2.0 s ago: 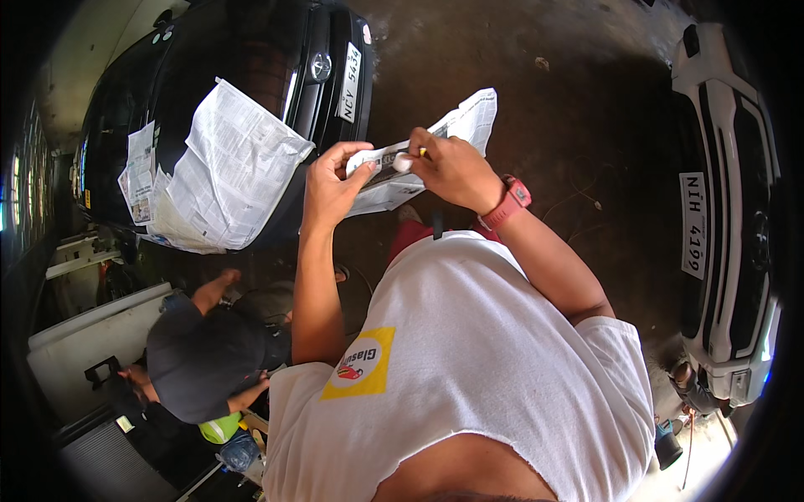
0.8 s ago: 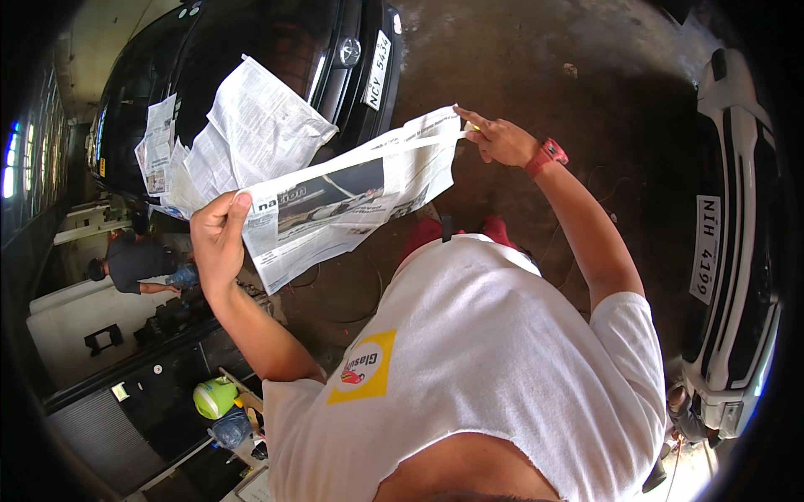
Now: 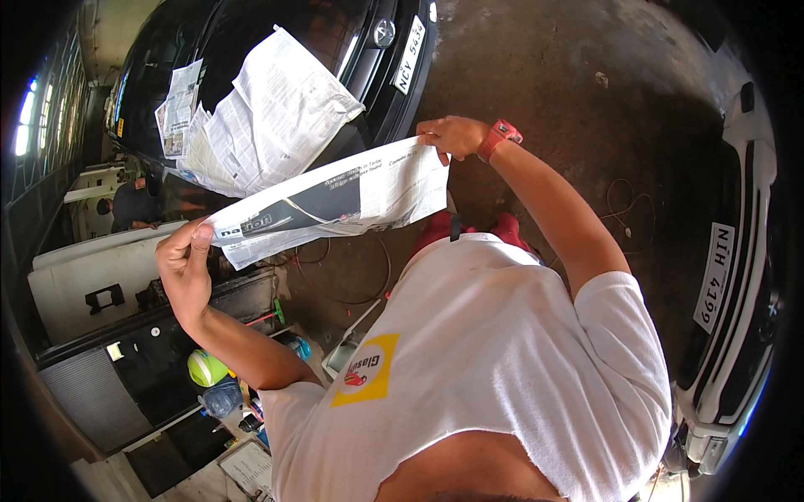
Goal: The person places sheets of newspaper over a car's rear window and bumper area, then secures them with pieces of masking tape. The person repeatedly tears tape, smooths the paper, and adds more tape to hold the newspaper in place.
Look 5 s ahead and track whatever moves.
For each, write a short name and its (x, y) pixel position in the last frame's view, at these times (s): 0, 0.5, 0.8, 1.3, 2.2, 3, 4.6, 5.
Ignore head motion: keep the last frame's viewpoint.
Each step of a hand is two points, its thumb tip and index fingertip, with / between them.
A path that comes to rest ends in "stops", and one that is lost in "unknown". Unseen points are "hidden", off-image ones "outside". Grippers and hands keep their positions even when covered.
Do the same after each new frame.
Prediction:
large newspaper sheet with blue advert: (333, 201) (402, 196) (399, 184) (388, 165) (401, 138) (510, 160) outside outside
masking tape roll with yellow core: (450, 146) (438, 157) (457, 140) (484, 82) (480, 42) (568, 53) (446, 23) (460, 32)
left hand: (207, 227)/(212, 222) (383, 185)/(376, 156) (388, 160)/(391, 159) (353, 158)/(352, 155) (329, 126)/(327, 122) (515, 108)/(517, 110) outside (271, 28)/(261, 38)
right hand: (417, 137)/(419, 142) (420, 179)/(426, 175) (453, 163)/(442, 137) (465, 100)/(442, 71) (460, 66)/(470, 61) (553, 87)/(545, 66) (443, 1)/(447, 5) outside

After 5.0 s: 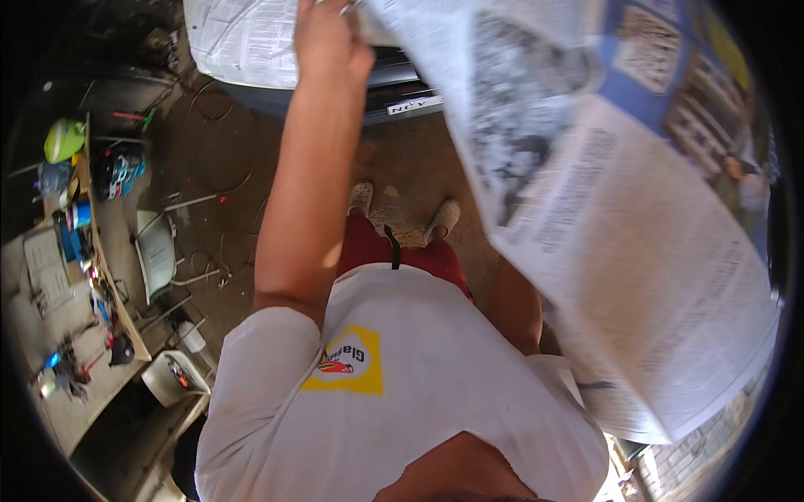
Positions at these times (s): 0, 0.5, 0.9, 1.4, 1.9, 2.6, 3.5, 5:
large newspaper sheet with blue advert: (609, 201) (415, 123) (358, 99) (499, 144) (450, 94) (431, 61) (406, 69) (442, 98)
masking tape roll with yellow core: (444, 199) (445, 206) (445, 211) (364, 225) (385, 197) (524, 120) (515, 121) (504, 114)
left hand: outside (211, 168)/(188, 147) (355, 218)/(378, 179) unknown
right hand: (556, 155)/(544, 133) (556, 155)/(534, 136) (452, 176)/(435, 178) (374, 195)/(352, 192) (450, 175)/(397, 155) (523, 93)/(521, 96) (511, 107)/(513, 99) (496, 100)/(500, 96)

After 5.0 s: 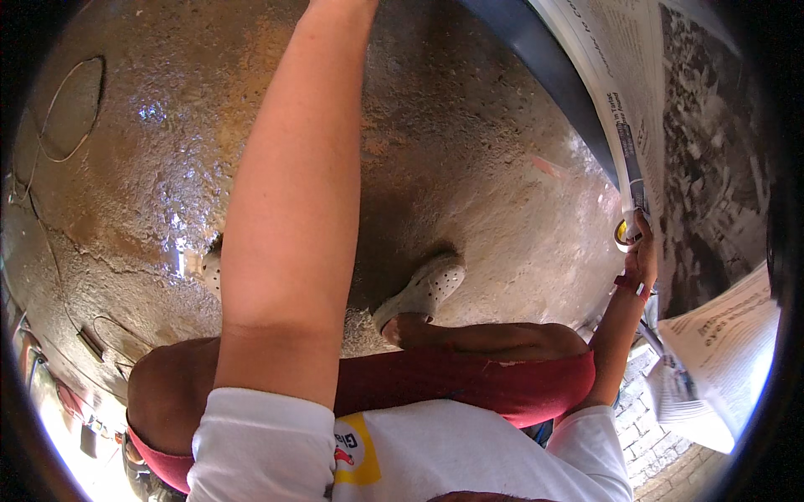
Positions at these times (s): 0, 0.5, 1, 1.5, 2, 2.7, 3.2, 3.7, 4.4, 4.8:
large newspaper sheet with blue advert: (685, 188) (669, 231) (672, 228) (668, 224) (663, 215) (703, 222) (707, 190) (718, 287) (712, 192) (697, 169)
masking tape roll with yellow core: (627, 233) hidden hidden hidden hidden hidden (619, 207) (620, 212) (621, 220) (627, 221)
left hand: outside outside outside outside outside (661, 234)/(650, 70) (644, 216)/(669, 123) (703, 214)/(724, 106) (521, 56)/(507, 13) outside
right hand: (640, 210)/(643, 207) (634, 212)/(637, 210) (633, 210)/(637, 207) (635, 211)/(638, 207) (636, 203)/(639, 198) (629, 194)/(632, 189) (634, 192)/(638, 187) (640, 201)/(642, 198) (632, 198)/(634, 197) (642, 204)/(640, 205)

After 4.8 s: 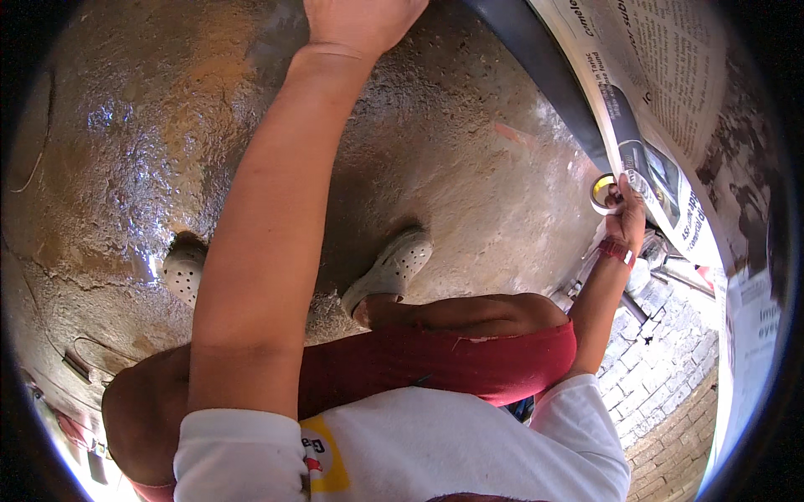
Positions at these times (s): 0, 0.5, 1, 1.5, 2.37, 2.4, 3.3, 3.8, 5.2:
large newspaper sheet with blue advert: (691, 151) (692, 183) (689, 208) (694, 224) (697, 255) (697, 255) (688, 268) (685, 289) (694, 298)
masking tape roll with yellow core: (608, 193) (604, 191) (600, 180) (599, 180) (596, 183) (596, 183) (599, 181) (600, 180) (606, 173)
left hand: outside outside outside outside outside outside (519, 84)/(539, 68) (596, 138)/(623, 127) (533, 102)/(569, 91)
right hand: (623, 176)/(621, 177) (615, 178)/(617, 177) (611, 157)/(613, 156) (609, 157)/(612, 155) (605, 158)/(609, 157) (605, 159)/(608, 157) (610, 153)/(611, 150) (607, 153)/(611, 150) (614, 144)/(616, 151)

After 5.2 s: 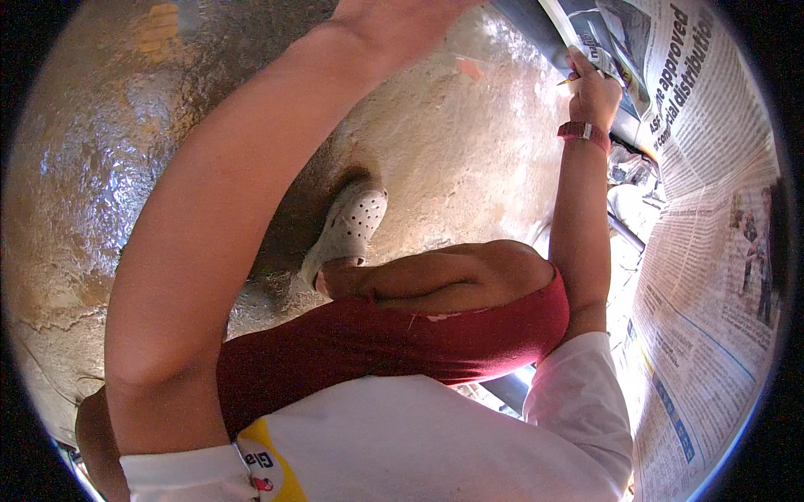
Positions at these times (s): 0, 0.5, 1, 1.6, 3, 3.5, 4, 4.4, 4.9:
large newspaper sheet with blue advert: (703, 213) (707, 221) (700, 224) (694, 225) (692, 224) (688, 227) (682, 158) (678, 86) (678, 86)
masking tape roll with yellow core: (570, 82) (568, 81) (567, 81) (562, 84) hidden (554, 78) (522, 36) (481, 1) (552, 91)
left hand: outside (475, 27)/(507, 4) (502, 48)/(520, 28) (534, 68)/(538, 51) (525, 59)/(536, 37) outside unknown
right hand: (572, 48)/(577, 57) (566, 45)/(569, 59) (567, 43)/(572, 55) (568, 49)/(576, 54) (574, 53)/(592, 53) (565, 62)/(568, 60) (566, 24)/(558, 12) outside (568, 193)/(504, 135)

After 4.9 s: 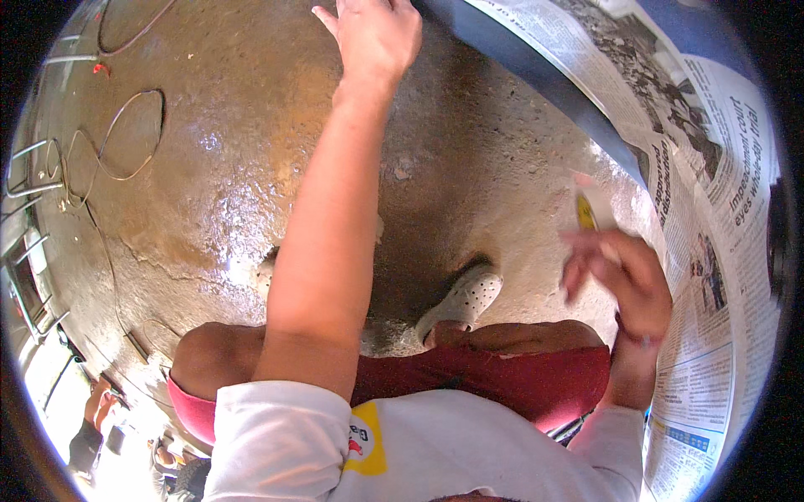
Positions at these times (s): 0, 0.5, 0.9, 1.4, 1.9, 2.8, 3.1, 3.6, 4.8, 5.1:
left hand: outside (464, 68)/(432, 5) (675, 219)/(766, 191) unknown

